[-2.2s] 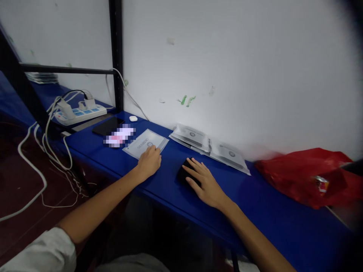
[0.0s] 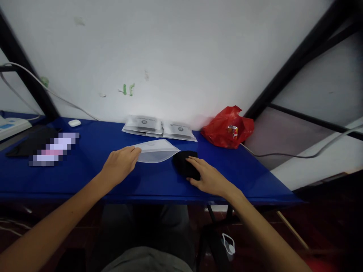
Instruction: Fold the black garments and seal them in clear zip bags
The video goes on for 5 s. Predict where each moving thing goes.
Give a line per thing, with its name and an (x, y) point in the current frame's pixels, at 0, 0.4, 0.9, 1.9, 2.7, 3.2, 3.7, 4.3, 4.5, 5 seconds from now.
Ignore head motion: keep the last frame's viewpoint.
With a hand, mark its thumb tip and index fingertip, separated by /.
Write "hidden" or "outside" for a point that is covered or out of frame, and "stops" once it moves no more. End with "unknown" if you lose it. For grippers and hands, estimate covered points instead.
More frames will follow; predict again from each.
frosted zip bag with logo: (153, 150) (154, 151) (154, 151) (151, 147) (155, 152) (155, 153) (153, 158) (154, 156) (154, 156) (149, 156)
black garment: (186, 164) (184, 162) (183, 161) (161, 164) (157, 152) (154, 162) (153, 160) (154, 159) (154, 159) hidden
left hand: (137, 154)/(137, 156) (137, 154)/(137, 156) (139, 153)/(138, 155) (144, 156)/(148, 157) (153, 162)/(159, 161) (142, 161)/(147, 157) (148, 177)/(151, 160) (140, 174)/(149, 166) (136, 172)/(146, 169) (140, 154)/(147, 154)
right hand: (190, 178)/(184, 159) (195, 174)/(182, 159) (194, 169)/(177, 155) (174, 172)/(158, 153) (158, 157)/(149, 153) (153, 175)/(148, 158) (163, 177)/(159, 161) (169, 178)/(164, 170) (169, 176)/(166, 172) (157, 162)/(153, 161)

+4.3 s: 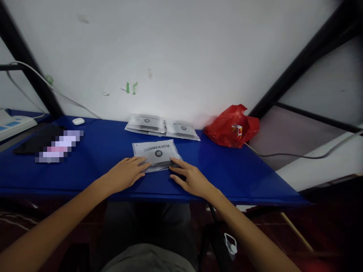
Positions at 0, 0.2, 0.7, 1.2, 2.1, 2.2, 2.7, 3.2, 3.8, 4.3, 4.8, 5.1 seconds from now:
frosted zip bag with logo: (157, 155) (157, 155) (153, 154) (152, 154) (152, 151) (150, 153) (157, 156) (155, 147) (153, 152) (153, 152) (148, 156) (148, 161)
black garment: (157, 158) (157, 158) hidden hidden hidden hidden hidden (156, 148) (155, 154) (154, 154) (149, 158) (150, 163)
left hand: (144, 172)/(152, 164) (139, 170)/(149, 168) (143, 152)/(151, 152) (141, 152)/(143, 155) (135, 149)/(138, 154) (132, 148)/(135, 151) (148, 157)/(151, 159) (140, 151)/(142, 148) (129, 158)/(128, 151) (134, 153)/(133, 157) (135, 158)/(127, 168) (152, 161)/(146, 163)
right hand: (172, 176)/(167, 168) (172, 175)/(169, 170) (160, 160)/(156, 159) (162, 159)/(158, 157) (169, 159)/(165, 159) (173, 158)/(168, 159) (166, 160)/(162, 161) (177, 156)/(175, 155) (179, 160)/(177, 156) (177, 156)/(177, 161) (174, 154)/(171, 156) (168, 146)/(165, 144)

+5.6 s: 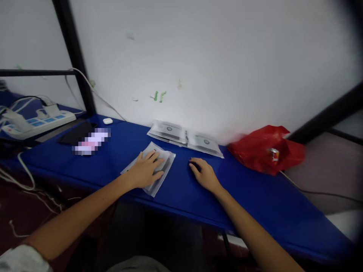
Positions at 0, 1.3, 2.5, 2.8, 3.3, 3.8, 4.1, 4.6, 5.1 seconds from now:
frosted zip bag with logo: (151, 168) (137, 134) (135, 132) stops
frosted zip bag with logo: (205, 144) (205, 144) (205, 144) (205, 144) (205, 144) (207, 150) (200, 166) (181, 159) (175, 158)
left hand: (163, 172)/(165, 160) (146, 132)/(146, 128) (170, 158)/(169, 152) (169, 158)/(170, 153) (169, 158)/(170, 153) (169, 157)/(170, 153) (181, 170)/(183, 160) (168, 164)/(167, 166) (171, 165)/(172, 167)
right hand: (191, 164)/(188, 162) (189, 166)/(188, 162) (190, 164)/(188, 159) (190, 164)/(189, 158) (202, 153)/(199, 148) (201, 161)/(198, 159) (192, 174)/(188, 173) (195, 174)/(193, 172) (194, 173)/(192, 173)

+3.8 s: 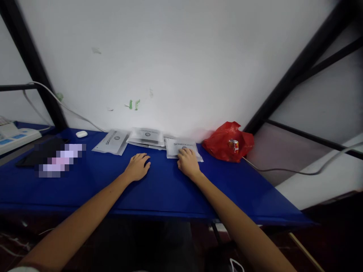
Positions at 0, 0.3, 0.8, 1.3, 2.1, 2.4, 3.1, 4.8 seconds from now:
frosted zip bag with logo: (183, 150) (177, 165) (159, 162) (154, 161) (148, 161) (148, 161) (158, 163) (160, 182)
black garment: hidden hidden (159, 161) (155, 160) (151, 159) (151, 159) (158, 163) hidden
left hand: (149, 162)/(150, 157) (160, 171)/(161, 162) (147, 168)/(147, 170) (150, 169)/(152, 170) (165, 174)/(164, 175) (163, 173)/(161, 175) (134, 172)/(133, 176) (142, 158)/(143, 161)
right hand: (179, 160)/(177, 158) (171, 173)/(167, 174) (173, 173)/(171, 172) (172, 172)/(170, 173) (169, 173)/(165, 175) (169, 173)/(164, 175) (185, 167)/(181, 168) unknown

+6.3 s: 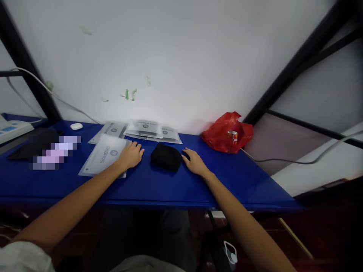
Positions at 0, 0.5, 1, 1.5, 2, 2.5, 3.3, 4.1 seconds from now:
black garment: (166, 157) (166, 157) (166, 157) (166, 157) (166, 156) (158, 156) stops
left hand: (143, 149)/(141, 148) (140, 149)/(139, 145) (140, 149)/(139, 145) (141, 149)/(142, 144) (171, 167)/(166, 162) (169, 168)/(166, 167) (141, 139)/(138, 131) (152, 165)/(148, 153)

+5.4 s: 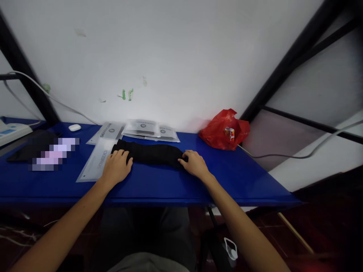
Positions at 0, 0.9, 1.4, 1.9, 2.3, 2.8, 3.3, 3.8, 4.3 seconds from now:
black garment: (153, 154) (159, 155) (162, 156) (161, 156) (161, 156) (163, 159) (159, 158) (157, 156) (156, 155)
left hand: (131, 157)/(129, 154) (128, 154)/(127, 151) (113, 156)/(112, 156) (137, 148)/(139, 145) (137, 144)/(138, 145) (131, 149)/(132, 150) (141, 162)/(140, 158) (138, 151)/(137, 150) (139, 152)/(138, 152)
right hand: (180, 159)/(182, 159) (194, 158)/(194, 161) (197, 158)/(198, 161) (182, 152)/(181, 148) (185, 149)/(183, 150) (203, 157)/(204, 162) (177, 163)/(177, 158) (180, 157)/(180, 157) (171, 161)/(170, 153)

